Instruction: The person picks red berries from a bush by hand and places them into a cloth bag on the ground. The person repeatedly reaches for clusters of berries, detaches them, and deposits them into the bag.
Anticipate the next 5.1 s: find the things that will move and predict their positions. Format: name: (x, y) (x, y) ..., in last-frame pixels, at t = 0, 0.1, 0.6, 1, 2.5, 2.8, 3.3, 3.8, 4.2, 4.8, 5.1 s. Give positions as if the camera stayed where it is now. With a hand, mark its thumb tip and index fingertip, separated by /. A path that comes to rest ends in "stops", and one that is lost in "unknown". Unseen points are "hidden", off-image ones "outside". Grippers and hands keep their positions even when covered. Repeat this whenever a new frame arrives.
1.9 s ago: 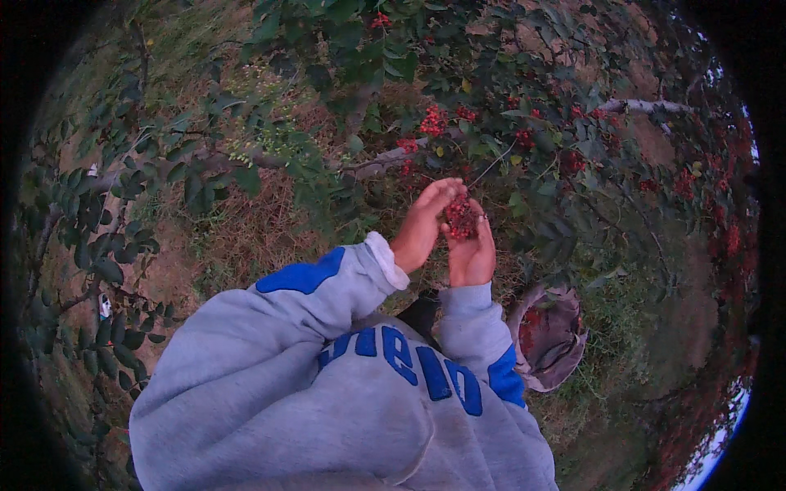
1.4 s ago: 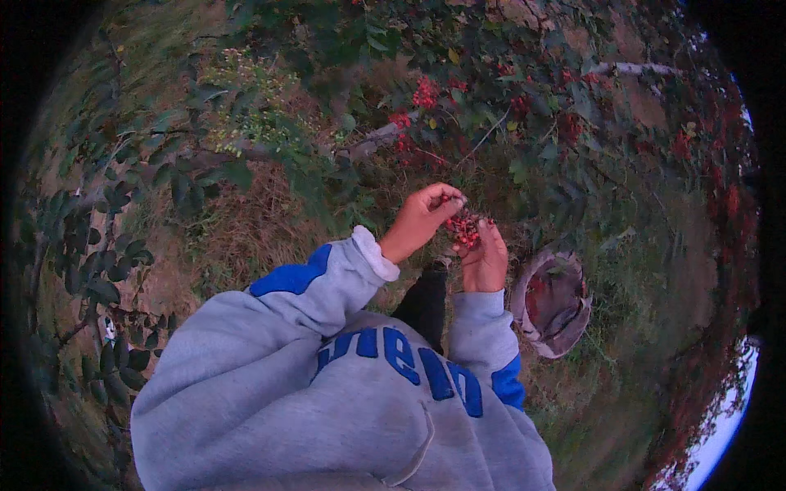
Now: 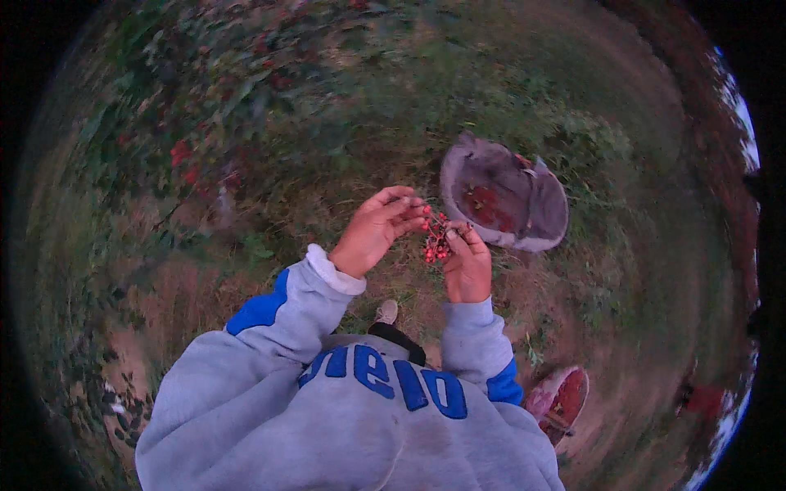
large red berry cluster: (436, 237) (463, 240) (516, 284) (511, 327) (515, 307) (517, 306) (523, 293) (510, 293) (479, 308) (482, 321) (479, 326)
left hand: (402, 199)/(411, 192) (416, 205)/(425, 198) (501, 292)/(506, 287) (498, 326)/(505, 325) (508, 304)/(515, 310) (506, 304)/(515, 307) (513, 307)/(518, 300) (481, 274)/(493, 274) (505, 285)/(505, 281) (503, 294)/(498, 298) (508, 308)/(501, 302)
right hand: (452, 234)/(450, 222) (482, 242)/(481, 229) (520, 301)/(520, 299) (522, 340)/(520, 337) (534, 321)/(531, 315) (529, 312)/(531, 308) (534, 307)/(534, 308) (524, 298)/(530, 286) (486, 301)/(491, 291) (488, 313)/(486, 310) (485, 314)/(483, 311)

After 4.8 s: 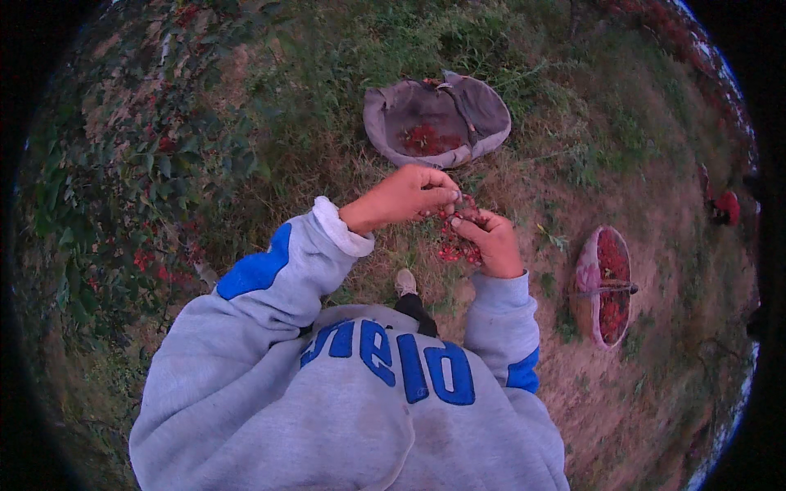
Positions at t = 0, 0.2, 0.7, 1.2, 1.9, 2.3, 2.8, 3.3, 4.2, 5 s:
large red berry cluster: (459, 231) (459, 237) (463, 226) (465, 208) (406, 125) (406, 125) hidden hidden hidden hidden
small red berry sprig: hidden hidden hidden (416, 183) (370, 177) (353, 192) (351, 181) (389, 202) (384, 216) (380, 218)
left hand: (455, 193)/(457, 200) (468, 202)/(460, 201) (461, 195)/(459, 199) (436, 161)/(441, 163) (354, 159)/(385, 153) (330, 173)/(362, 162) (328, 159)/(363, 149) (377, 197)/(385, 194) (371, 219)/(377, 220) (353, 220)/(358, 218)
right hand: (457, 220)/(454, 218) (456, 223)/(453, 221) (458, 216)/(456, 215) (469, 193)/(464, 191) (463, 112)/(453, 116) (434, 128)/(413, 127) (364, 193)/(360, 175) (393, 210)/(395, 191) (387, 203)/(383, 208) (384, 206)/(381, 206)

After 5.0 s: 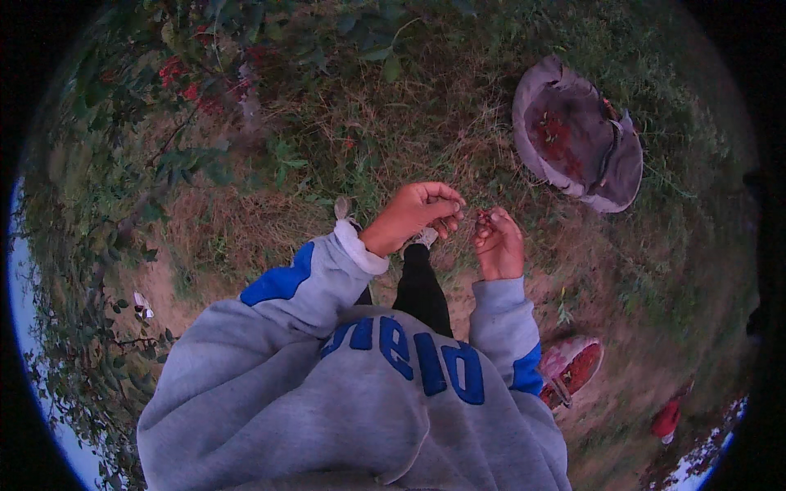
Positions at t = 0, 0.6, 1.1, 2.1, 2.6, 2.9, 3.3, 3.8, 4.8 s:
small red berry cluster: (348, 145) (348, 145) (348, 145) (408, 165) (451, 181) (470, 199) (447, 186) (439, 169) hidden
left hand: (460, 206)/(464, 204) (421, 220)/(424, 216) (358, 178)/(358, 165) (397, 168)/(400, 155) (435, 178)/(442, 163) (461, 198)/(466, 178) (426, 181)/(432, 165) (448, 180)/(451, 161) (274, 136)/(282, 131)
right hand: (497, 215)/(494, 210) (554, 186)/(547, 174) (419, 270)/(418, 267) (440, 196)/(442, 181) (484, 201)/(482, 180) (491, 194)/(483, 182) (477, 178)/(470, 170) (460, 162)/(464, 162) (285, 86)/(297, 78)

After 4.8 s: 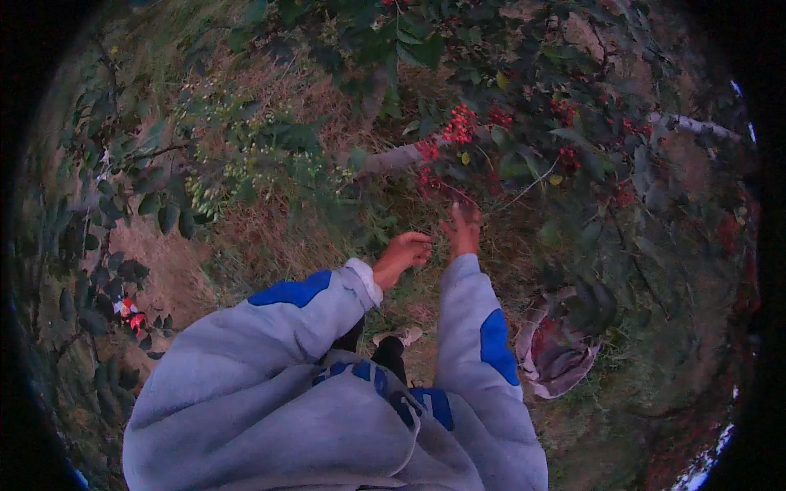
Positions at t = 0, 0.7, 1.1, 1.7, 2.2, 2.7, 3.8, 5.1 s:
sparse dark red berry cluster: (463, 199) (456, 232) (470, 291) (505, 399) (516, 448) (506, 432) (514, 427) (521, 436)
thin pale stem: (524, 191) (515, 228) (519, 293) (553, 436) (532, 482) (535, 464) hidden hidden
left hand: (425, 243)/(428, 239) (419, 239)/(424, 231) (459, 289)/(470, 265) (487, 354)/(498, 346) (504, 400)/(511, 393) (507, 382)/(514, 377) (515, 389)/(519, 381) (516, 387)/(517, 385)
right hand: (463, 206)/(469, 201) (459, 232)/(458, 230) (472, 286)/(468, 283) (513, 378)/(510, 373) (510, 408)/(513, 405) (513, 399)/(512, 393) (515, 384)/(519, 377) (520, 396)/(518, 394)

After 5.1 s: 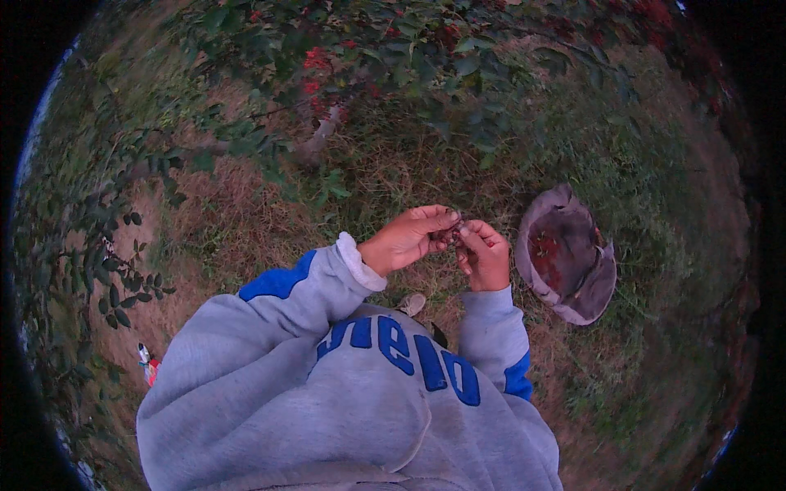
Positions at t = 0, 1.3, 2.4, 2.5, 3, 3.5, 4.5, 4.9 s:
dark red berry cluster: (326, 111) (326, 111) (326, 111) (326, 111) (333, 116) (339, 121) (422, 180) (446, 205)
left hand: (450, 215)/(454, 218) (440, 235)/(441, 222) (380, 202)/(384, 190) (367, 186)/(370, 179) (340, 132)/(346, 128) (345, 134)/(356, 130) (425, 180)/(433, 175) (447, 188)/(455, 187)
right hand: (465, 229)/(465, 230) (435, 236)/(443, 230) (551, 244)/(558, 236) (487, 218)/(492, 213) (362, 119)/(362, 118) (365, 128)/(359, 129) (445, 183)/(437, 182) (470, 208)/(466, 198)

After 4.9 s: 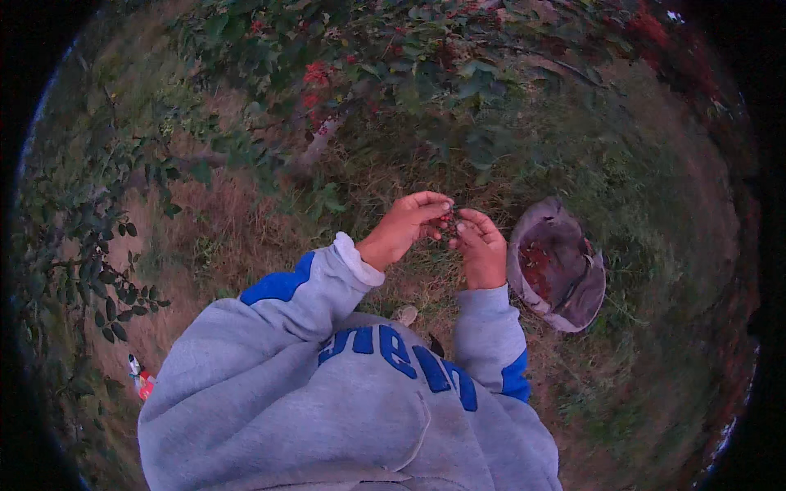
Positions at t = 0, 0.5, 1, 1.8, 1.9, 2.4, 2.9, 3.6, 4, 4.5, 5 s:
dark red berry cluster: (445, 222) (478, 248) (463, 221) (460, 225) (466, 228) (463, 245) (465, 241) (475, 245) hidden hidden hidden
left hand: (443, 205)/(451, 204) (472, 226)/(479, 225) (456, 216)/(463, 217) (453, 217)/(462, 217) (455, 222)/(463, 220) (455, 236)/(468, 228) (460, 237)/(471, 225) (459, 239)/(468, 232) (443, 249)/(455, 240) (342, 164)/(349, 164) (321, 139)/(326, 132)
right hand: (465, 224)/(462, 214) (491, 245)/(489, 236) (503, 255)/(494, 251) (491, 240)/(493, 231) (484, 244)/(485, 228) (477, 246)/(474, 235) (471, 251)/(478, 235) (469, 250)/(474, 237) (539, 263)/(546, 253) (421, 203)/(422, 200) (327, 128)/(331, 115)

